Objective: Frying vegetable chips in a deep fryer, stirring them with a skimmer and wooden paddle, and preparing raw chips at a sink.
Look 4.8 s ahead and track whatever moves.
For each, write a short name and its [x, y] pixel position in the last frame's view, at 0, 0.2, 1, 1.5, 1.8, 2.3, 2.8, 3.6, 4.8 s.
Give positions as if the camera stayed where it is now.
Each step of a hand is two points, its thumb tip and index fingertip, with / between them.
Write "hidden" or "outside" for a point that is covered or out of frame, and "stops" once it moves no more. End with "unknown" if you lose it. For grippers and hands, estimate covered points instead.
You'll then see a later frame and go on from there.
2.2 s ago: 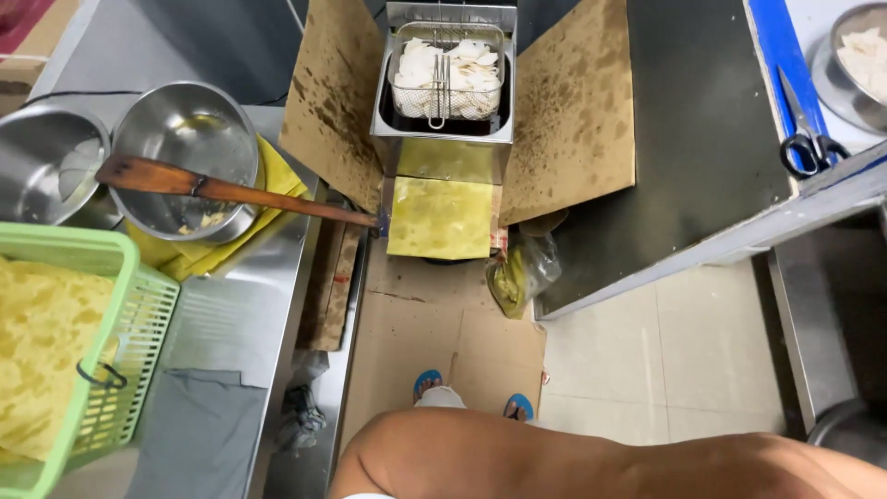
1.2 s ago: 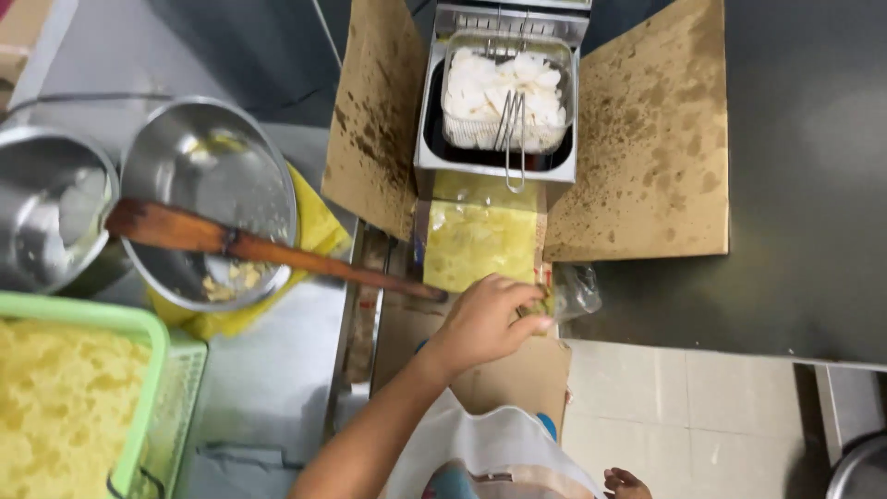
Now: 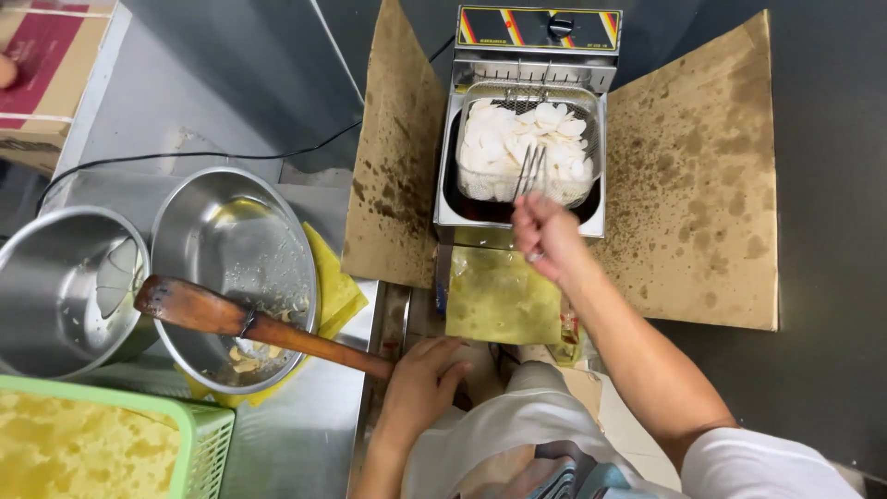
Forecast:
wire fryer basket of sliced chips: [527, 146] [527, 147] [527, 140] [526, 141] [526, 141] [526, 145] [527, 136] [532, 140] [523, 182]
left hand: [466, 364]/[464, 341] [498, 327]/[486, 297] [532, 253]/[536, 241] [532, 259]/[524, 246] [534, 255]/[521, 242] [539, 227]/[544, 232] [547, 204]/[543, 221] [553, 225]/[549, 242] [507, 300]/[521, 311]
right hand: [531, 194]/[517, 209] [525, 222]/[517, 236] [569, 41]/[571, 33] [568, 55]/[558, 35] [568, 55]/[557, 32] [584, 91]/[590, 79] [625, 376]/[627, 369] outside outside

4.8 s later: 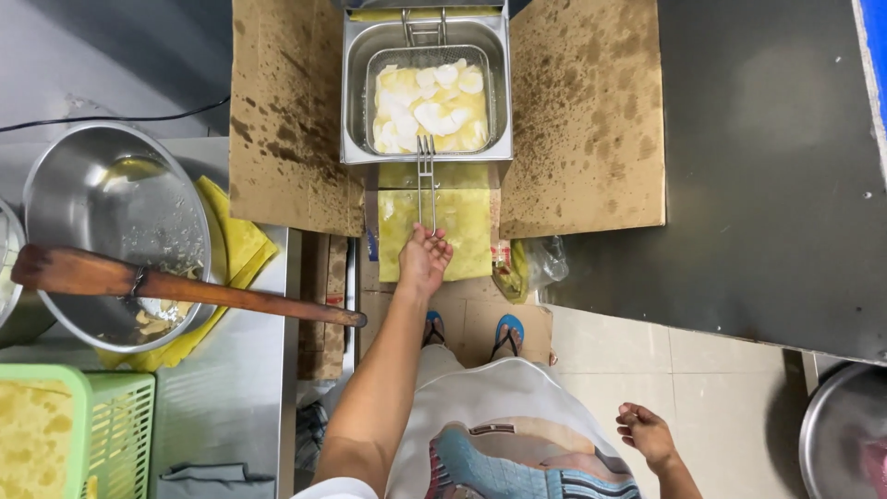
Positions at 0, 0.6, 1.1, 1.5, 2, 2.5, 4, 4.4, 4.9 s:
right hand: [622, 408]/[619, 406] [609, 408]/[608, 412] [602, 406]/[599, 408] [604, 407]/[602, 410] [604, 417]/[601, 418] [603, 413]/[600, 415] [598, 424]/[595, 425] [600, 422]/[598, 424] [873, 395]/outside

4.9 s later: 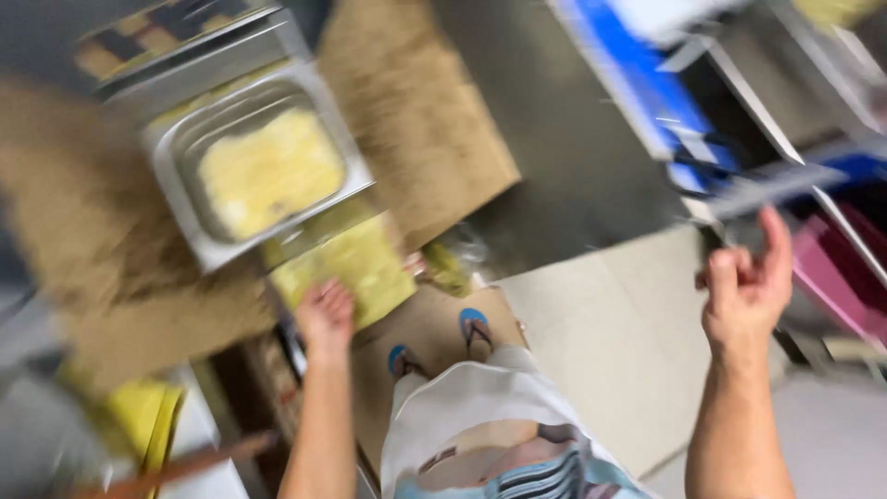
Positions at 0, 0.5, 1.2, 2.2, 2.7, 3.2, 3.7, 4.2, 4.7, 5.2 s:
right hand: [722, 249]/[765, 213] [797, 238]/outside [678, 258]/[721, 221] [586, 368]/[589, 367] [588, 381]/[592, 379] [583, 379]/[586, 379] [582, 377]/[584, 377] [583, 379]/[584, 381] [578, 374]/[582, 374] [576, 375]/[579, 373]

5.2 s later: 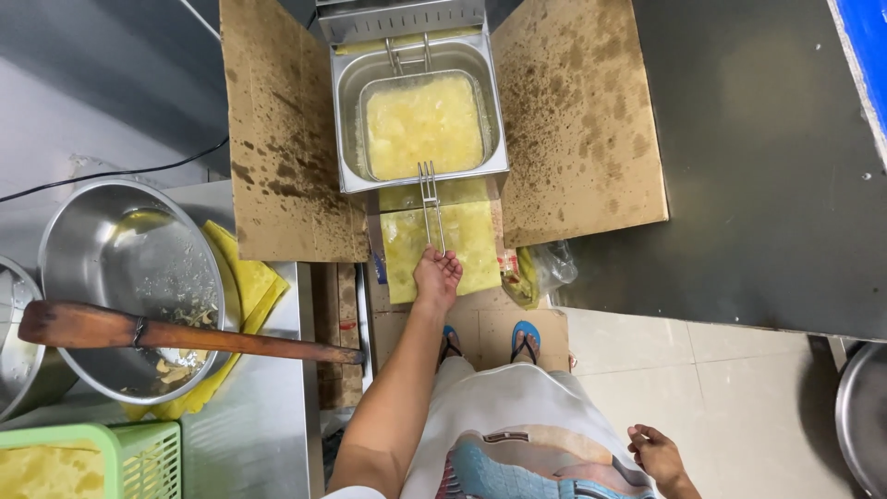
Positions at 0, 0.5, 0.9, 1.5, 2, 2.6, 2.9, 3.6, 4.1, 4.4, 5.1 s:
left hand: [429, 247]/[441, 254] [429, 246]/[440, 253] [429, 246]/[440, 253] [427, 239]/[438, 246] [428, 249]/[438, 256] [431, 249]/[442, 256] [435, 255]/[441, 259] [422, 416]/[430, 418] [427, 431]/[428, 430] [409, 454]/[412, 446] outside
right hand: [628, 427]/[630, 426] [629, 433]/[629, 434] [630, 432]/[630, 433] [628, 430]/[628, 430] [632, 423]/[631, 424] [625, 426]/[625, 427] [622, 429]/[621, 432] [635, 425]/[634, 426] [650, 388]/[648, 388] [629, 441]/[628, 439] outside

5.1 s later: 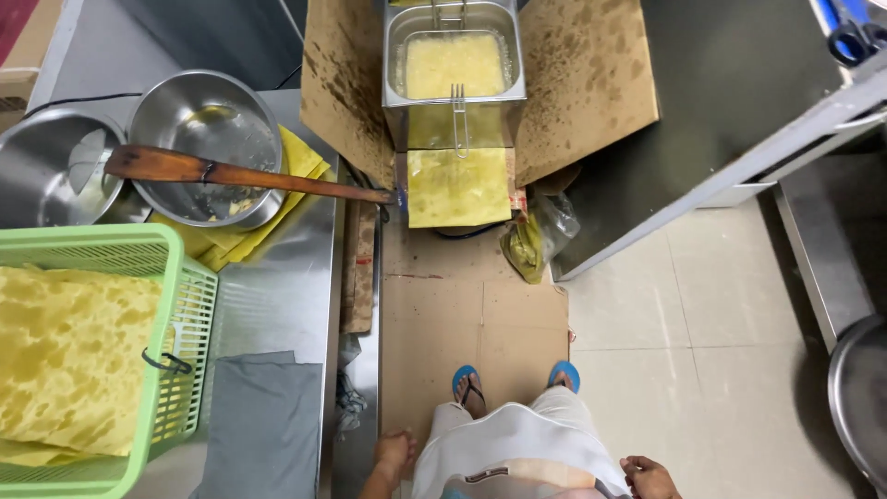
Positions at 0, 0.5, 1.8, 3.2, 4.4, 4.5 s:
left hand: [410, 428]/[415, 428] [464, 422]/[465, 422] [450, 442]/[452, 436] [301, 396]/[287, 413] [308, 406]/[288, 421] [308, 406]/[287, 421]
right hand: [620, 457]/[620, 463] outside [696, 484]/[692, 485] [444, 106]/[442, 114] [446, 114]/[447, 123] [453, 112]/[453, 122]

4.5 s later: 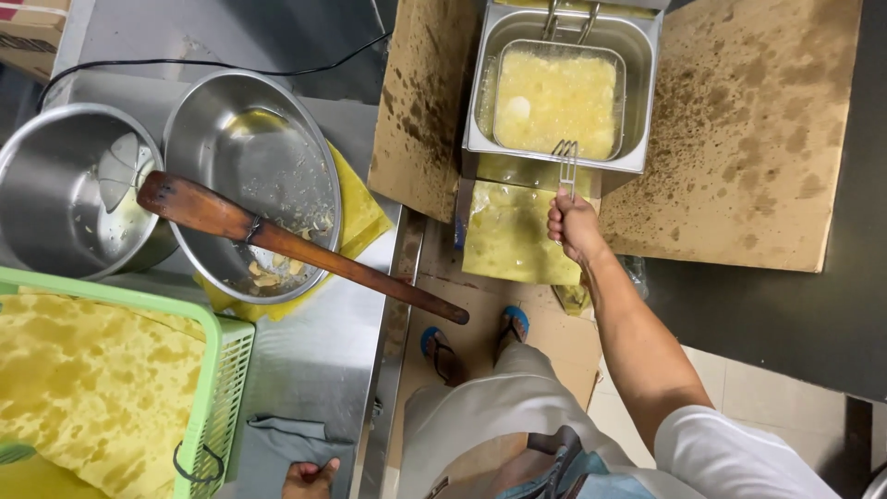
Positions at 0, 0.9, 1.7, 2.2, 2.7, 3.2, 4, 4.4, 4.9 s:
right hand: [559, 189]/[556, 203] [549, 193]/[546, 212] [542, 190]/[545, 210] [542, 194]/[542, 215] [546, 198]/[544, 219] [548, 198]/[545, 220] [541, 196]/[543, 213] [546, 189]/[557, 208] [538, 194]/[540, 211]

